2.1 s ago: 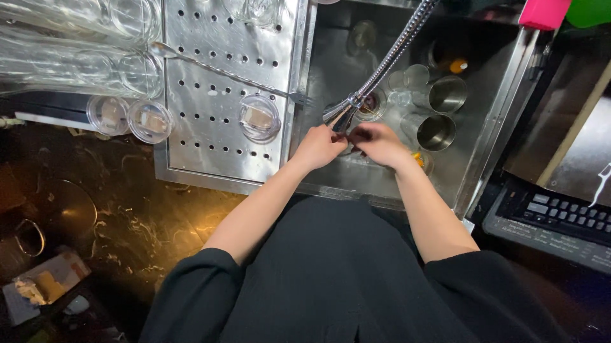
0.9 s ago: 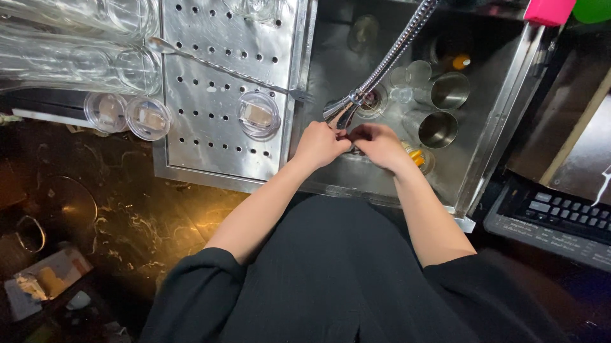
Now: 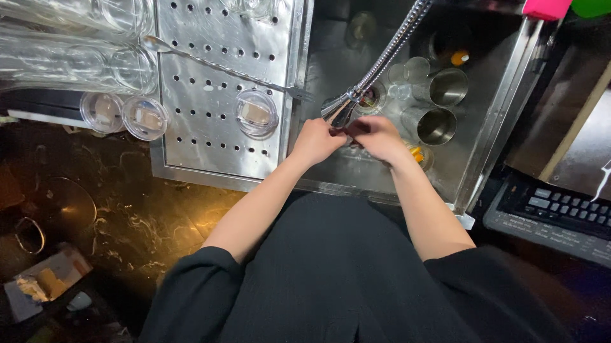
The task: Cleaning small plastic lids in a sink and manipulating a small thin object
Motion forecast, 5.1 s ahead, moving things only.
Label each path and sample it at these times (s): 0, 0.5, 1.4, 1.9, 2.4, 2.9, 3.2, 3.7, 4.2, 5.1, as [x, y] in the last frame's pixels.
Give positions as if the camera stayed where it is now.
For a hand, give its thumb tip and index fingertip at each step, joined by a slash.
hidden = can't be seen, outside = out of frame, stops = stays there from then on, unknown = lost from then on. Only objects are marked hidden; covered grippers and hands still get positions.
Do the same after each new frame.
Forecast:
thin translucent silicone ring: [349, 143] [348, 142] [346, 140] [346, 137] [350, 143] [345, 142] [347, 131] [358, 143] [362, 137] [349, 138]
left hand: [346, 132]/[326, 145] [339, 124]/[335, 133] [335, 133]/[340, 139] [334, 139]/[338, 136] [338, 144]/[338, 127] [334, 136]/[338, 133] [334, 132]/[336, 130] [338, 139]/[338, 141] [340, 124]/[335, 129] [337, 132]/[336, 129]
right hand: [349, 135]/[347, 127] [340, 125]/[338, 129] [359, 124]/[353, 128] [343, 133]/[344, 124] [352, 135]/[350, 132] [351, 133]/[349, 133] [344, 129]/[349, 122] [357, 132]/[357, 127] [363, 116]/[363, 115] [356, 118]/[351, 120]

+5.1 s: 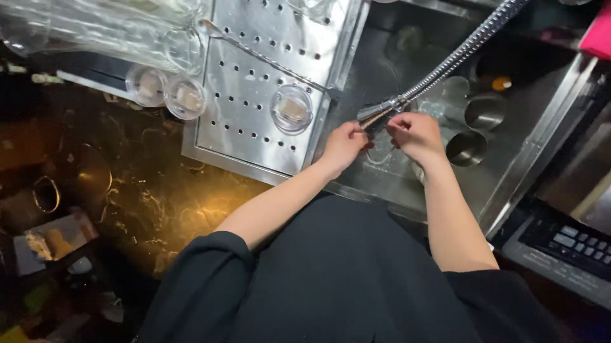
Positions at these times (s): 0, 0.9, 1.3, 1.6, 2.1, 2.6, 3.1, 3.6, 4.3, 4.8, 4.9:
thin translucent silicone ring: [380, 146] [377, 156] [380, 163] [377, 159] [375, 148] [380, 152] [377, 141] [372, 151] [363, 145] stops
left hand: [369, 138]/[367, 135] [366, 138]/[363, 144] [377, 140]/[367, 143] [374, 139]/[369, 144] [359, 133]/[364, 136] [365, 136]/[360, 143] [359, 139]/[362, 141] [362, 137]/[365, 137] [358, 131]/[357, 132] [362, 135]/[360, 140] [361, 135]/[360, 141]
right hand: [390, 127]/[385, 128] [388, 141]/[385, 140] [384, 143]/[382, 139] [383, 140]/[382, 141] [384, 135]/[377, 137] [375, 131]/[374, 135] [381, 117]/[384, 123] [385, 136]/[382, 132] [374, 134]/[368, 133] [365, 137]/[368, 136] [368, 136]/[370, 140]

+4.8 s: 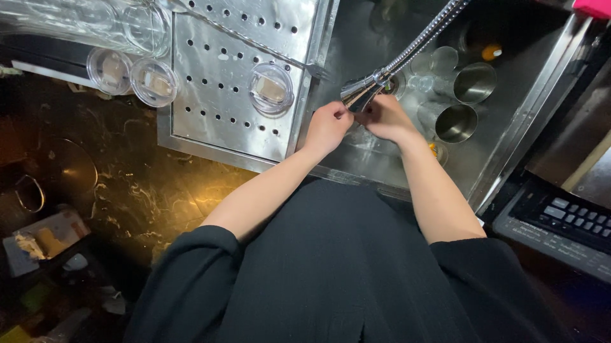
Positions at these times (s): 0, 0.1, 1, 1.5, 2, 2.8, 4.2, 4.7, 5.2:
thin translucent silicone ring: [355, 128] [355, 127] [371, 127] [355, 132] [358, 127] [361, 127] [357, 128] [355, 128] [356, 133]
right hand: [353, 116]/[355, 115] [356, 114]/[358, 119] [381, 106]/[378, 109] [359, 116]/[367, 116] [369, 109]/[368, 116] [373, 109]/[376, 119] [373, 108]/[370, 112] [360, 112]/[359, 108] [367, 119]/[371, 121]

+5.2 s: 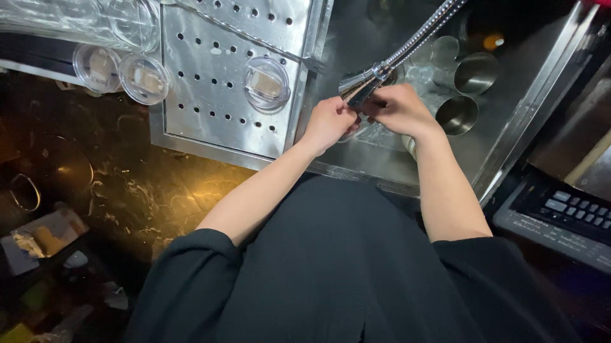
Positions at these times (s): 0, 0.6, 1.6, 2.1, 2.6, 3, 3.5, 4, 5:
thin translucent silicone ring: [355, 128] [359, 128] [350, 113] [352, 116] [356, 117] [355, 114] [355, 116] [354, 120] [354, 121]
left hand: [356, 115]/[357, 120] [352, 124]/[360, 123] [332, 104]/[330, 100] [330, 99]/[327, 111] [329, 101]/[330, 118] [328, 98]/[324, 113] [335, 97]/[324, 114] [338, 100]/[325, 116] [335, 96]/[330, 98]
right hand: [366, 114]/[370, 116] [368, 114]/[366, 119] [353, 109]/[350, 101] [341, 112]/[339, 97] [344, 113]/[342, 93] [345, 111]/[340, 91] [346, 113]/[339, 95] [342, 110]/[335, 93] [350, 106]/[344, 106]

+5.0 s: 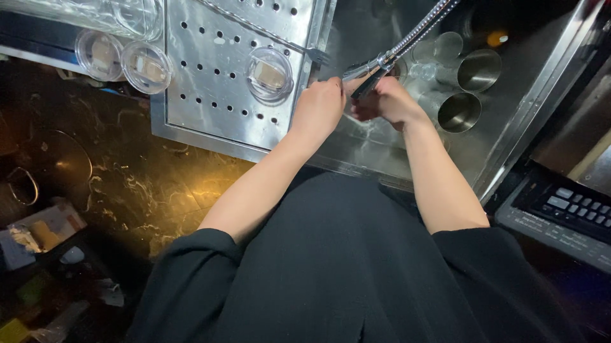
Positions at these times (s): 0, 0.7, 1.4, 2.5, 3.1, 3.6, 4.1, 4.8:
thin translucent silicone ring: [357, 115] [340, 118] [343, 120] [347, 116] [343, 118] [347, 120] [343, 120] [339, 123]
right hand: [354, 100]/[348, 100] [339, 110]/[345, 90] [347, 96]/[343, 93] [359, 80]/[351, 81] [347, 103]/[344, 86] [350, 105]/[343, 91] [348, 102]/[344, 91] [343, 105]/[345, 91]

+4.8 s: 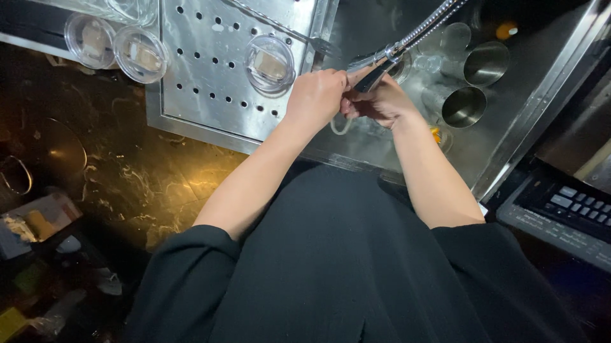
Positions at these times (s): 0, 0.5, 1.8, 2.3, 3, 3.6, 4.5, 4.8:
thin translucent silicone ring: [341, 117] [344, 120] [350, 114] [351, 115] [353, 116] [355, 116] [365, 120] [367, 121]
left hand: [341, 84]/[334, 96] [336, 85]/[333, 97] [345, 91]/[338, 85] [343, 91]/[338, 88] [345, 100]/[337, 91] [343, 97]/[337, 91] [346, 98]/[340, 97] [344, 93]/[346, 93]
right hand: [345, 99]/[347, 83] [348, 103]/[346, 86] [348, 87]/[355, 89] [352, 89]/[362, 89] [353, 87]/[355, 92] [350, 94]/[353, 92] [366, 113]/[359, 97] [362, 112]/[358, 102]

